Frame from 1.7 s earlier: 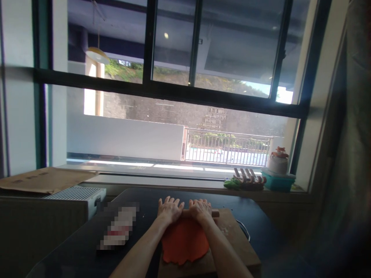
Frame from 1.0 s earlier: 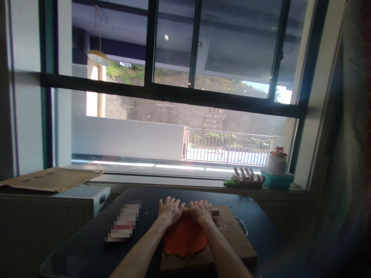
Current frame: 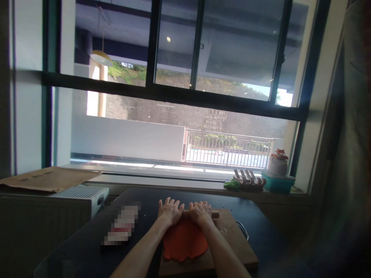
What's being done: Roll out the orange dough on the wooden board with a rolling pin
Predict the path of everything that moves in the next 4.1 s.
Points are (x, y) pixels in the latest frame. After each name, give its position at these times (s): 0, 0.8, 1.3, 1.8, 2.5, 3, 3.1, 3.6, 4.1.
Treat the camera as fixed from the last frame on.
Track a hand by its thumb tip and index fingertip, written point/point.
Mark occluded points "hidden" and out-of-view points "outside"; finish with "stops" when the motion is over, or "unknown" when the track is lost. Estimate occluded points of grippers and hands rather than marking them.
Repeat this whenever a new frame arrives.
right hand: (191, 202)/(193, 209) (192, 205)/(194, 211) (191, 198)/(194, 203) (192, 204)/(194, 210) (191, 197)/(193, 203) (192, 202)/(193, 208) (191, 200)/(193, 206) (191, 201)/(194, 206) (191, 196)/(193, 201)

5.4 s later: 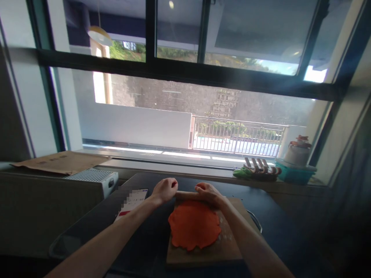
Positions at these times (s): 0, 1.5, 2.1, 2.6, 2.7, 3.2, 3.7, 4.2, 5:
wooden rolling pin: (192, 196) (220, 195) (211, 201) (213, 202) (213, 202) (204, 208) (205, 208) (204, 210) (206, 207)
flat orange dough: (194, 225) (194, 217) (199, 222) (190, 223) (190, 222) (188, 221) (184, 227) stops
left hand: (177, 186)/(178, 189) (195, 196)/(195, 188) (188, 214)/(189, 196) (186, 207)/(186, 190) (184, 207)/(181, 189) (178, 203)/(170, 192) (172, 205)/(171, 199) (172, 207)/(173, 201) (172, 206)/(173, 201)
right hand: (197, 189)/(197, 189) (218, 195)/(217, 194) (215, 207)/(213, 205) (218, 207)/(215, 204) (217, 209)/(213, 206) (191, 192)/(191, 195) (184, 193)/(188, 196) (183, 197)/(186, 199) (187, 189)/(190, 196)

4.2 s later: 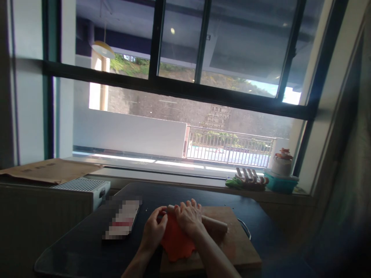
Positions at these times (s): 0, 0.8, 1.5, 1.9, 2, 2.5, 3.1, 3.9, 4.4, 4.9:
wooden rolling pin: (197, 219) (199, 217) (198, 216) (198, 217) (198, 216) (198, 217) (198, 217) (201, 212) (212, 212) (206, 222)
flat orange dough: (179, 234) (179, 234) (179, 234) (179, 234) (179, 234) (179, 234) (179, 234) (179, 234) (189, 232) (188, 239)
left hand: (166, 216)/(167, 210) (166, 215)/(167, 210) (166, 215)/(168, 211) (166, 215)/(168, 211) (167, 215)/(168, 211) (166, 216)/(168, 211) (167, 216)/(168, 211) (168, 215)/(168, 207) (180, 207)/(179, 196) (171, 215)/(165, 204)
right hand: (177, 206)/(180, 209) (181, 198)/(184, 206) (180, 200)/(183, 207) (180, 200)/(183, 207) (182, 197)/(184, 206) (179, 201)/(183, 207) (180, 202)/(182, 208) (189, 194)/(189, 200) (202, 205)/(202, 208) (191, 205)/(190, 208)

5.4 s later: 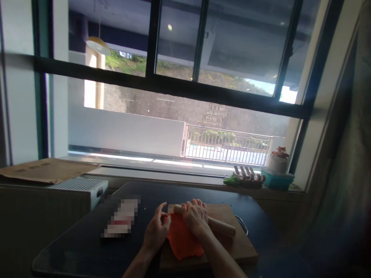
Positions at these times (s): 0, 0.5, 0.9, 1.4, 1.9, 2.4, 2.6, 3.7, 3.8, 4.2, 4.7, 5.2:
wooden rolling pin: (204, 220) (205, 218) (207, 215) (205, 218) (205, 218) (207, 215) (206, 218) (210, 210) (210, 209) (220, 209) (210, 225) (210, 223)
flat orange dough: (186, 235) (186, 235) (186, 235) (186, 235) (186, 235) (186, 235) (186, 235) (187, 233) (186, 232) (190, 223) (189, 236) (188, 234)
left hand: (169, 215)/(166, 204) (169, 215)/(166, 204) (170, 216)/(167, 205) (170, 215)/(168, 205) (170, 216)/(168, 206) (170, 216)/(168, 206) (170, 216)/(168, 206) (176, 209)/(175, 200) (181, 209)/(180, 200) (187, 203)/(187, 205) (173, 217)/(168, 202) (173, 215)/(169, 204)
right hand: (184, 204)/(186, 209) (187, 200)/(188, 207) (190, 195)/(193, 202) (186, 200)/(188, 207) (186, 200)/(188, 207) (189, 194)/(192, 202) (185, 200)/(188, 208) unknown

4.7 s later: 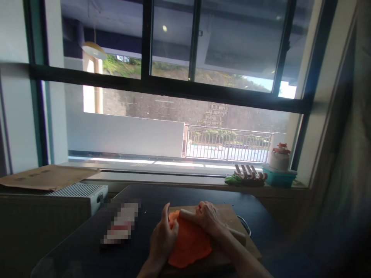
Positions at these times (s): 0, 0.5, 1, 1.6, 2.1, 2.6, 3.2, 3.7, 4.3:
wooden rolling pin: (211, 226) (211, 225) (212, 221) (211, 220) (211, 221) (211, 223) (211, 222) (211, 220) (212, 218)
right hand: (197, 207)/(197, 212) (189, 206)/(190, 210) (192, 202)/(192, 208) (190, 201)/(192, 208) (189, 202)/(191, 207) (187, 207)/(189, 210) (187, 205)/(190, 210) (190, 201)/(192, 208) (191, 200)/(192, 206)

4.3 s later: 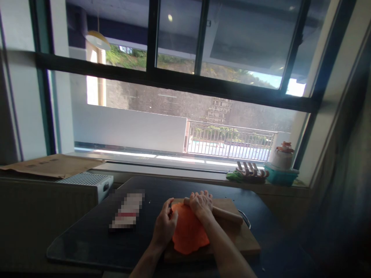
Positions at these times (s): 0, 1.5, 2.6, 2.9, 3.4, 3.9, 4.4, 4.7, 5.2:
wooden rolling pin: (213, 211) (212, 214) (212, 211) (212, 215) (212, 211) (212, 209) (212, 208) (214, 206) (218, 204)
flat orange dough: (191, 228) (191, 228) (191, 228) (191, 228) (191, 228) (191, 228) (191, 228) (192, 227) (193, 220)
left hand: (176, 210)/(174, 200) (176, 210)/(174, 199) (176, 210)/(174, 200) (175, 211)/(174, 200) (176, 210)/(174, 200) (176, 211)/(174, 200) (175, 206)/(172, 197) (183, 201)/(181, 194) (180, 208)/(179, 198)
right hand: (193, 193)/(194, 199) (190, 198)/(192, 201) (191, 193)/(194, 201) (189, 200)/(192, 199) (191, 196)/(193, 201) (193, 192)/(194, 200) (193, 191)/(195, 197) (204, 190)/(204, 196) (212, 190)/(212, 198)

